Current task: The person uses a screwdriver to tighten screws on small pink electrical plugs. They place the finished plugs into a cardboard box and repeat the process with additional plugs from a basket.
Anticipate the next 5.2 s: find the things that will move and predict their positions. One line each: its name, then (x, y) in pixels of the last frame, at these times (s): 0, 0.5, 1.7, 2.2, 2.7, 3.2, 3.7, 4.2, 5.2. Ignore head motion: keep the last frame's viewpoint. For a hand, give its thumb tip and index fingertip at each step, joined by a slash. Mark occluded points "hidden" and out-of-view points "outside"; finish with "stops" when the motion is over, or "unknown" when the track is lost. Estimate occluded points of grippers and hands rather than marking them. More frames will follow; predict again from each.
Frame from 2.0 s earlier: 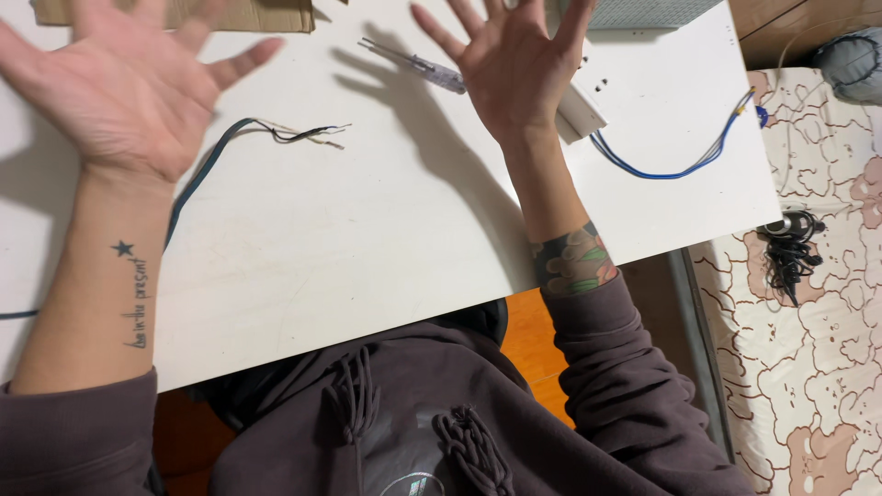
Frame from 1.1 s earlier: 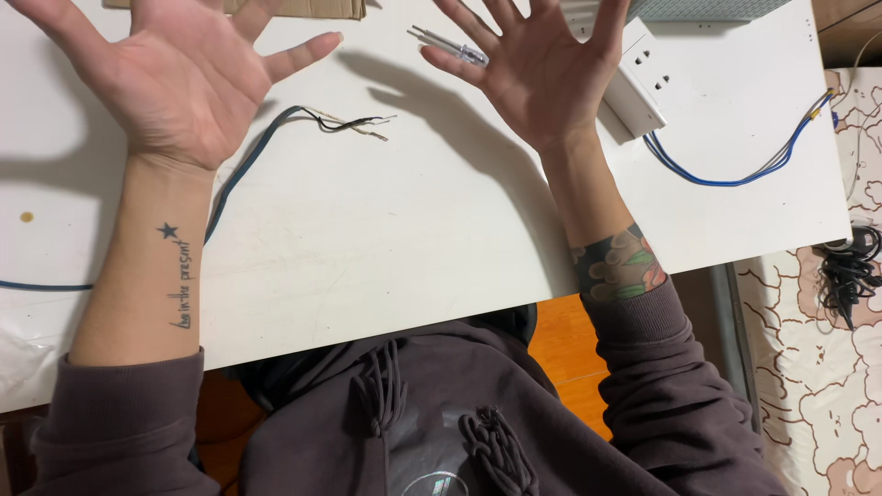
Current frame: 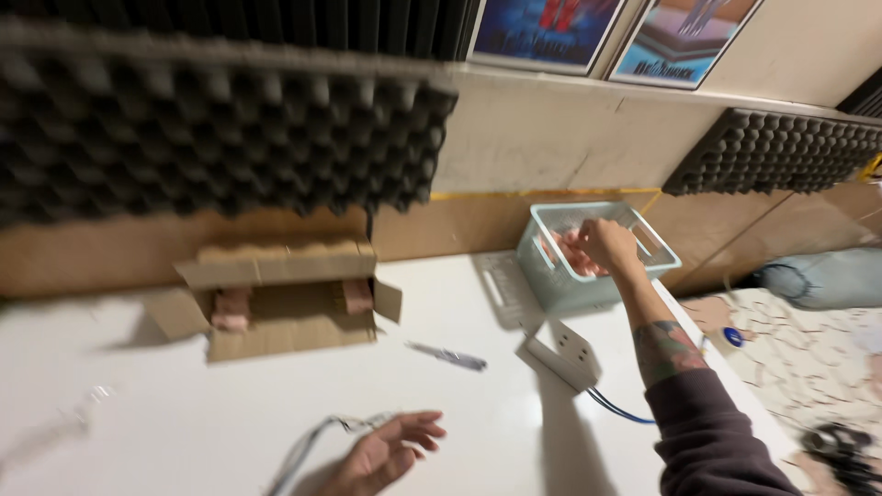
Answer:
pink two-pin plug: hidden (566, 241) (413, 324) (417, 322) (420, 320) (394, 280) (423, 288) stops
clear plastic wrapper: hidden (578, 236) (414, 307) (416, 305) (419, 303) (400, 258) (431, 272) stops
left hand: (401, 453)/(435, 417) (410, 366)/(411, 387) (418, 300)/(424, 307) (417, 311)/(425, 322) (415, 291)/(422, 300) (378, 262)/(384, 261) (423, 296)/(412, 277) (416, 297)/(409, 299) (421, 305)/(420, 297)
right hand: (580, 238)/(582, 245) (575, 256)/(577, 255) (426, 307)/(423, 311) (430, 313)/(431, 316) (448, 309)/(434, 313) (437, 299)/(437, 293) (426, 302)/(424, 274) (429, 299)/(425, 279) (444, 287)/(444, 278)

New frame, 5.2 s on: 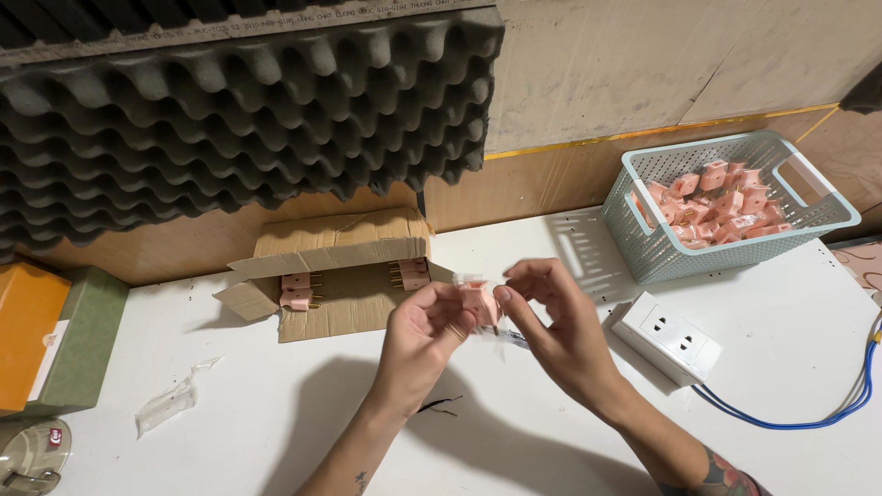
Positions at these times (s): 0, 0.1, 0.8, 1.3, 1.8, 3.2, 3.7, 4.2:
pink two-pin plug: (477, 302) (471, 297) (471, 301) (465, 310) (458, 319) (546, 276) (507, 291) (443, 300)
clear plastic wrapper: (480, 304) (473, 301) (468, 303) (463, 316) (448, 308) (127, 429) (140, 462) (140, 462)
left hand: (476, 311)/(476, 301) (471, 306)/(470, 295) (460, 301)/(460, 305) (438, 312)/(453, 314) (435, 305)/(436, 315) (137, 426)/(132, 408) (473, 339)/(478, 325) (434, 310)/(440, 278)
right hand: (502, 296)/(501, 283) (499, 298)/(492, 292) (488, 299)/(483, 303) (479, 314)/(474, 314) (475, 317)/(476, 324) (573, 264)/(563, 257) (526, 299)/(514, 285) (514, 326)/(509, 299)

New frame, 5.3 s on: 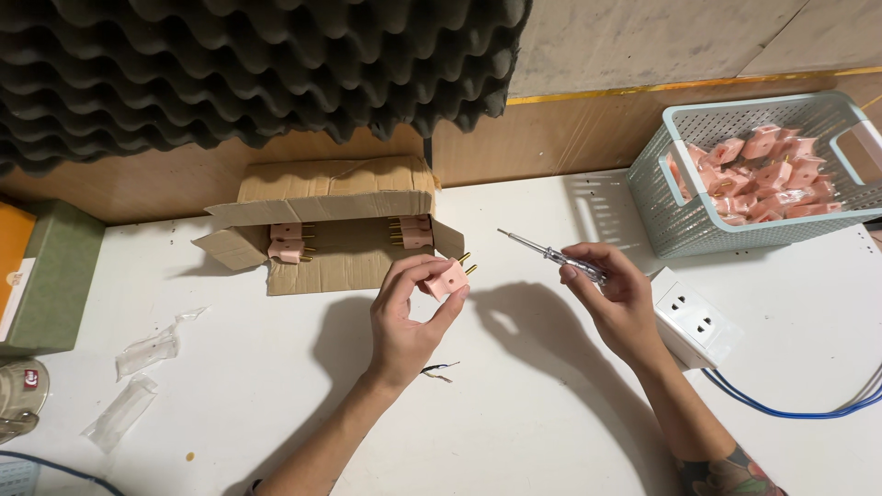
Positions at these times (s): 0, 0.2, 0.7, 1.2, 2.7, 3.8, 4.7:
pink two-pin plug: (446, 280) (447, 279) (449, 274) (446, 271) (451, 262) (451, 273) (452, 277)
clear-handled screwdriver: (554, 255) (558, 251) (562, 239) (559, 236) (519, 291) (532, 291) (539, 304)
left hand: (465, 290)/(448, 266) (466, 292)/(446, 266) (465, 288)/(447, 253) (439, 262)/(439, 247) (448, 274)/(439, 242) (441, 277)/(443, 253) (441, 278)/(449, 260)
right hand: (566, 269)/(568, 252) (569, 265)/(575, 249) (570, 260)/(570, 245) (576, 256)/(552, 236) (531, 304)/(522, 287) (541, 303)/(535, 287) (544, 330)/(547, 319)

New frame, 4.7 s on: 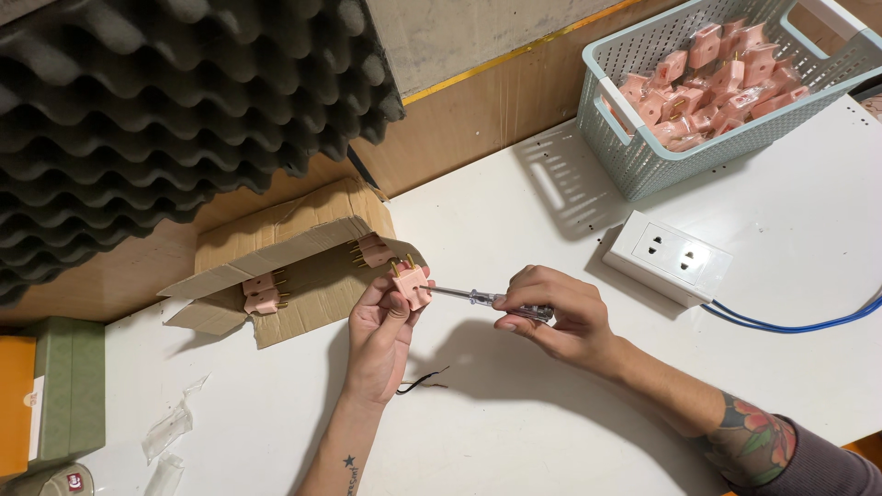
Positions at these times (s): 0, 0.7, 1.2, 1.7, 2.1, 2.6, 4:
left hand: (398, 293)/(406, 270) (401, 292)/(409, 275) (415, 295)/(409, 285) (424, 300)/(406, 284) (421, 301)/(402, 284) (414, 300)/(398, 285) (409, 286)/(409, 287)
right hand: (498, 321)/(498, 310) (494, 314)/(491, 305) (496, 316)/(493, 307) (496, 289)/(492, 283) (488, 290)/(481, 310) (485, 295)/(475, 297) (501, 298)/(502, 273)

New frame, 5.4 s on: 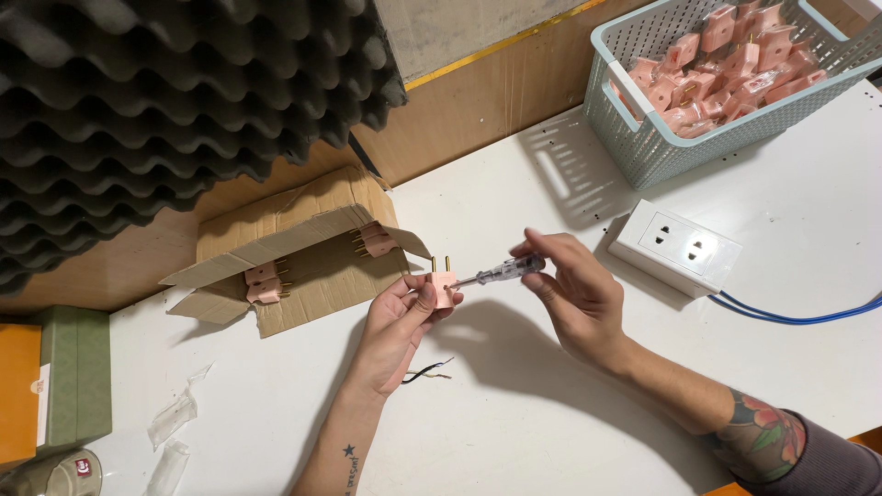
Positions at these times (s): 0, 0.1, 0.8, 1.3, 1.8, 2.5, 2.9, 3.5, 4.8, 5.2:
pink two-pin plug: (442, 288) (442, 288) (440, 287) (425, 279) (431, 278) (441, 285) (441, 286) (459, 297) (436, 280) (428, 275)
clear-handled screwdriver: (496, 273) (497, 271) (499, 282) (489, 275) (491, 275) (495, 273) (494, 268) (505, 292) (538, 241) (490, 264)
left hand: (432, 282)/(439, 285) (433, 282)/(441, 285) (429, 279)/(439, 281) (417, 276)/(420, 274) (418, 274)/(426, 278) (428, 280)/(437, 284) (432, 280)/(436, 283) (469, 320)/(456, 282) (423, 281)/(439, 263) (413, 277)/(425, 258)
right hand: (525, 277)/(523, 237) (526, 275)/(519, 239) (514, 270)/(520, 228) (497, 277)/(505, 244) (512, 282)/(505, 240) (520, 278)/(515, 244) (518, 275)/(516, 235) (471, 311)/(469, 283) (538, 239)/(532, 217) (518, 272)/(523, 260)

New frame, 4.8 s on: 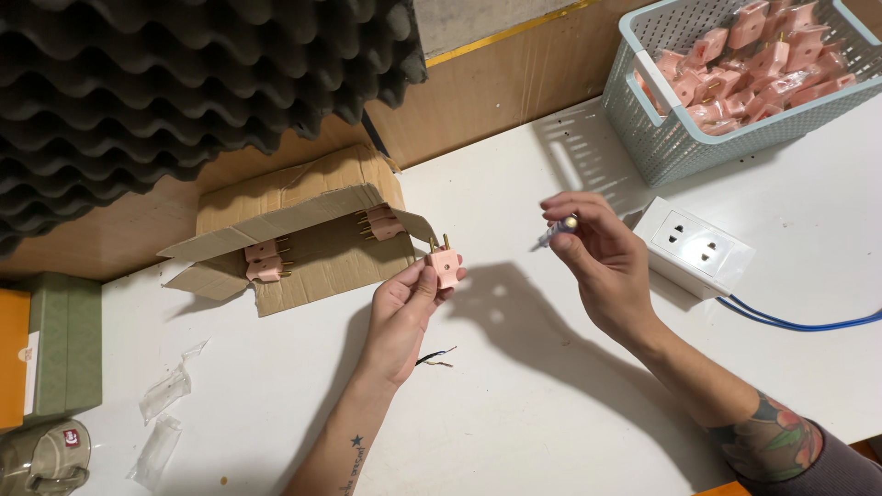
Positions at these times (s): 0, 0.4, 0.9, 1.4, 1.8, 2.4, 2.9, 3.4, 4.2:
clear-handled screwdriver: (554, 233) (502, 254) (502, 256) (504, 257) (502, 263) (499, 265) (506, 261) (507, 260) (518, 258)
left hand: (432, 268)/(447, 250) (421, 264)/(434, 244) (422, 263)/(430, 242) (423, 262)/(433, 241) (424, 262)/(434, 241) (432, 265)/(439, 247) (436, 268)/(447, 250) (441, 268)/(452, 252) (447, 271)/(456, 254)
right hand: (555, 231)/(549, 208) (531, 263)/(537, 252) (527, 265)/(535, 247) (529, 266)/(539, 246) (521, 278)/(531, 254) (528, 283)/(529, 242) (536, 269)/(540, 230) (536, 273)/(543, 227) (529, 264)/(557, 198)

